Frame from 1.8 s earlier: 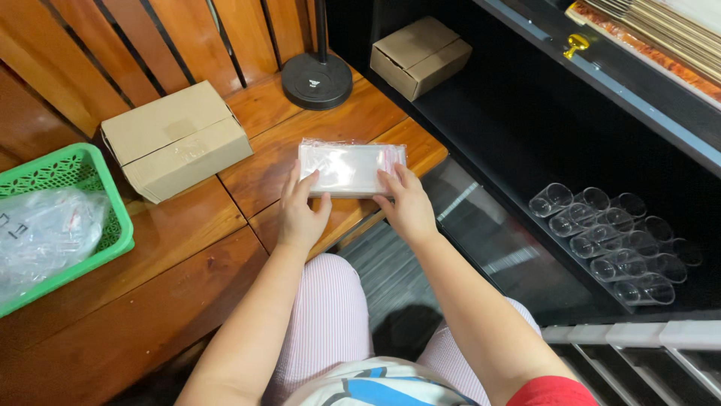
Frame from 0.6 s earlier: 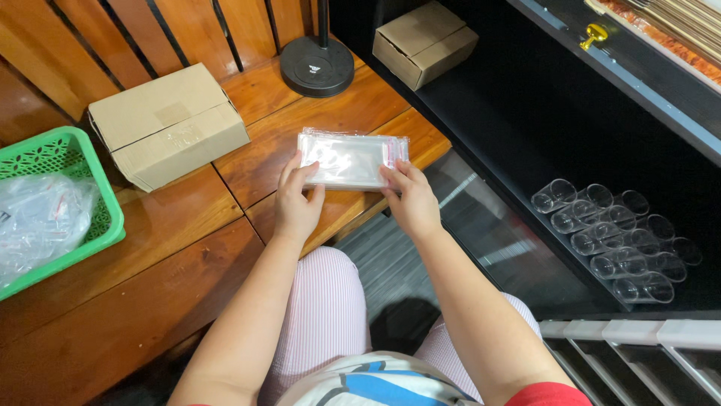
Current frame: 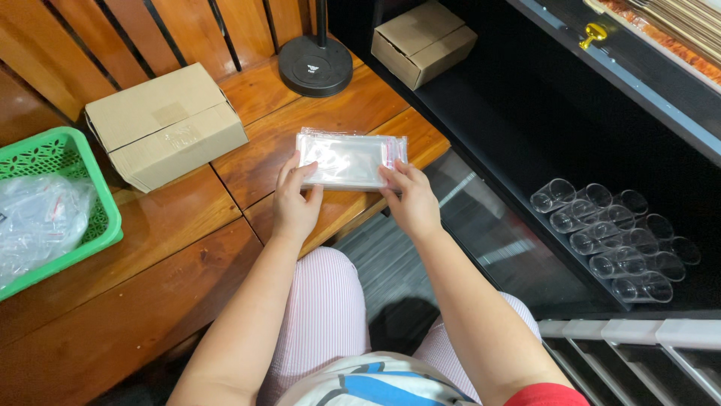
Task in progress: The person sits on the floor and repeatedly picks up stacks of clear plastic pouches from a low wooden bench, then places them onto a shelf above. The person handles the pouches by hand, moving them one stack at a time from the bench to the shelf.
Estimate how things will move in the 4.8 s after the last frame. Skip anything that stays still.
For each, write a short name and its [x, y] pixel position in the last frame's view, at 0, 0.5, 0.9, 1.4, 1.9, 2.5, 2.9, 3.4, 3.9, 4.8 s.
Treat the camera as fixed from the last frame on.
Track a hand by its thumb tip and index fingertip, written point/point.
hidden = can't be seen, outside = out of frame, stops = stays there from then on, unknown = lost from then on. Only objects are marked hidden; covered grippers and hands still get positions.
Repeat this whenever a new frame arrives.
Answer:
clear plastic pouch pack with pink strip: [351, 159] [352, 160] [352, 160] [351, 160] [352, 159] [353, 158] [353, 159] [361, 156] [374, 136] outside
left hand: [319, 187]/[317, 166] [320, 187]/[317, 167] [320, 186]/[317, 168] [318, 187]/[316, 169] [315, 182]/[311, 163] [320, 184]/[313, 167] [321, 186]/[316, 170] [327, 186]/[323, 174] [334, 172]/[329, 160] outside
right hand: [382, 191]/[383, 169] [382, 191]/[382, 170] [382, 191]/[382, 170] [385, 190]/[383, 169] [398, 189]/[394, 169] [402, 183]/[396, 169] [390, 186]/[395, 173] [394, 183]/[398, 174] [414, 165]/[416, 156] outside

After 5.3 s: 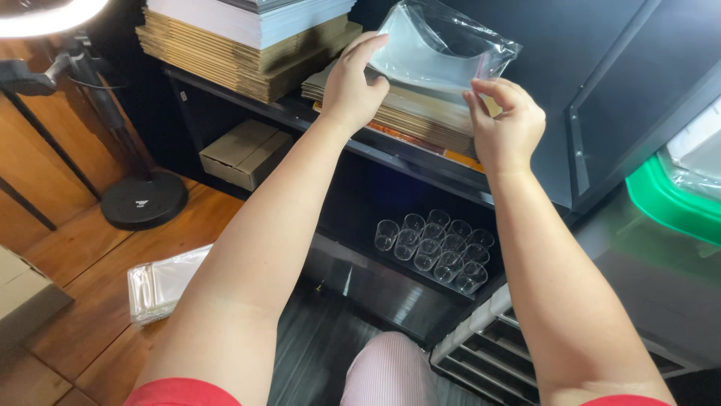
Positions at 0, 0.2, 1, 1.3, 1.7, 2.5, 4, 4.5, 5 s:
clear plastic pouch pack with pink strip: [442, 56] [440, 58] [424, 95] stops
clear plastic pouch pack with pink strip: [163, 282] [163, 282] [163, 282] [163, 282] [163, 282] [163, 282] [138, 285] [129, 286] [124, 287]
left hand: [377, 80]/[387, 39] [372, 76]/[388, 47] [357, 74]/[354, 59] [279, 157]/[271, 140] [181, 278]/[177, 268] [161, 320]/[152, 292] [152, 318]/[155, 304] [144, 316]/[144, 310] [135, 316]/[132, 314]
right hand: [469, 90]/[474, 85] [466, 97]/[470, 91] [469, 93]/[478, 90] [403, 152]/[408, 141] [286, 233]/[282, 228] [227, 291]/[226, 266] [238, 283]/[229, 273] [233, 287]/[227, 279] [225, 285]/[217, 274]

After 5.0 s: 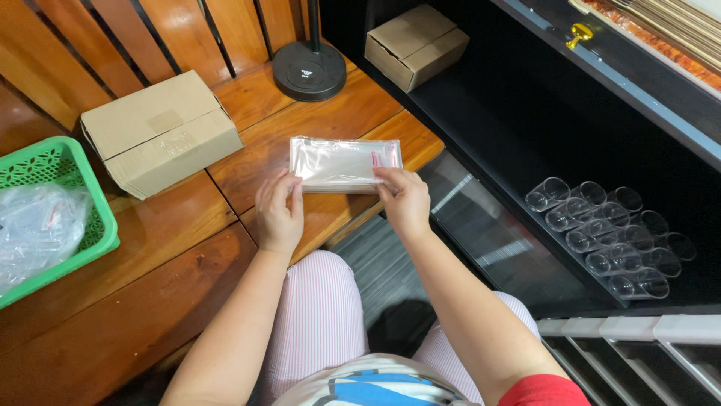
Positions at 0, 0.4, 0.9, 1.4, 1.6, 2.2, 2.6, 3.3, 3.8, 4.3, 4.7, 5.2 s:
clear plastic pouch pack with pink strip: [345, 164] [344, 164] [345, 164] [344, 164] [344, 165] [345, 164] [360, 148] outside outside outside outside outside
left hand: [301, 185]/[299, 182] [310, 191]/[308, 180] [308, 192]/[307, 181] [308, 193]/[306, 182] [308, 192]/[306, 182] [310, 193]/[306, 182] [322, 174]/[317, 167] outside outside outside outside outside
right hand: [376, 185]/[374, 172] [378, 188]/[378, 170] [373, 193]/[375, 179] [371, 195]/[374, 180] [371, 195]/[374, 180] [375, 191]/[377, 179] [398, 172]/[400, 160] outside outside outside outside outside

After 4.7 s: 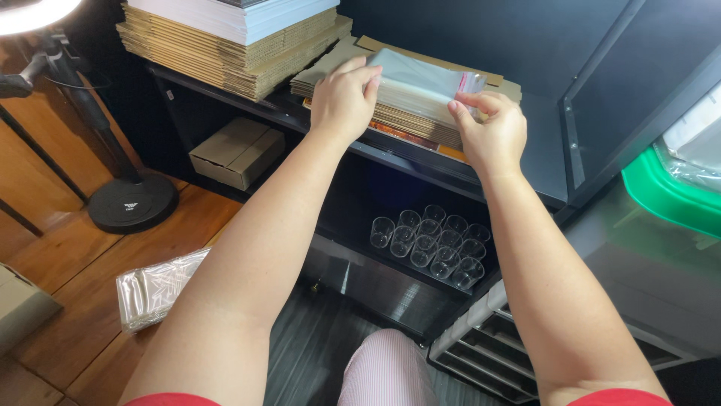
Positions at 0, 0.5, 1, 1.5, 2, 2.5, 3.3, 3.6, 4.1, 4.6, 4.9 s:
clear plastic pouch pack with white label: [155, 289] [155, 289] [155, 289] [155, 289] [130, 296] stops
left hand: [373, 79]/[379, 70] [368, 98]/[355, 58] [222, 236]/[213, 221] [153, 318]/[132, 306] [151, 322]/[128, 300] [144, 322]/[130, 301] [138, 325]/[127, 306] stops
right hand: [452, 103]/[457, 99] [463, 97]/[467, 81] [307, 208]/[304, 202] [238, 280]/[234, 267] [230, 288]/[231, 262] [233, 286]/[232, 264] stops

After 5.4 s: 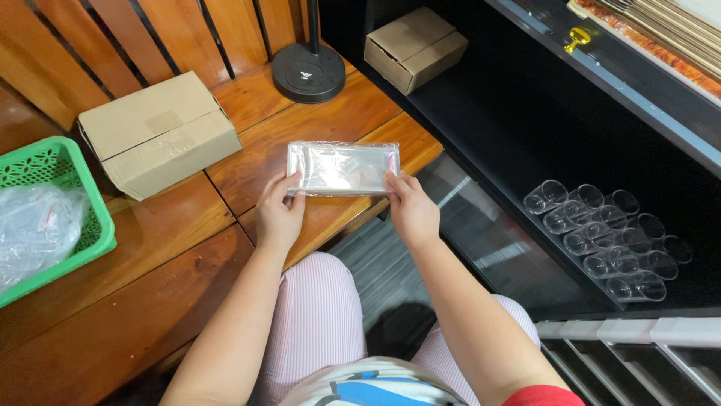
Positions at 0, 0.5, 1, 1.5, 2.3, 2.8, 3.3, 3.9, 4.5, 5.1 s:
clear plastic pouch pack with white label: [342, 168] [342, 169] [341, 169] [343, 167] [580, 20] outside outside outside stops
left hand: [300, 194]/[298, 173] [306, 194]/[300, 173] [317, 196]/[301, 173] [306, 191]/[293, 175] [467, 49]/[473, 14] outside outside outside [585, 67]/[607, 24] [330, 183]/[326, 165]
right hand: [387, 194]/[388, 177] [386, 195]/[386, 176] [388, 195]/[388, 176] [392, 186]/[391, 173] [664, 86]/[692, 67] outside outside outside outside [441, 174]/[443, 158]

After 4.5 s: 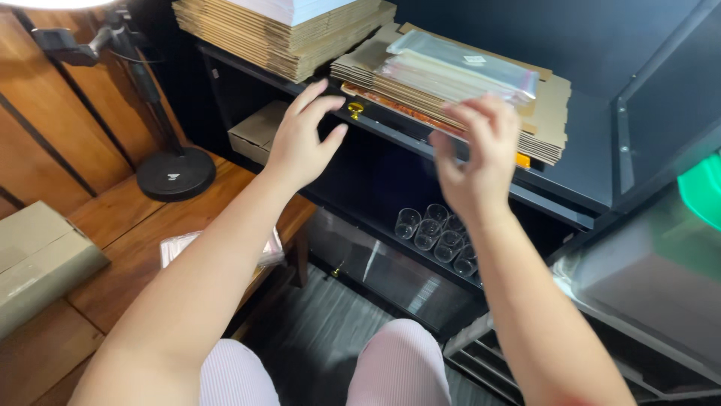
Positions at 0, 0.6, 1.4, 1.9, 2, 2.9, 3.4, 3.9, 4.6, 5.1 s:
left hand: [342, 130]/[340, 102] [198, 266]/[188, 251] [182, 283]/[172, 260] stops
right hand: [435, 129]/[445, 107] [294, 230]/[290, 216] [255, 261]/[256, 239] stops

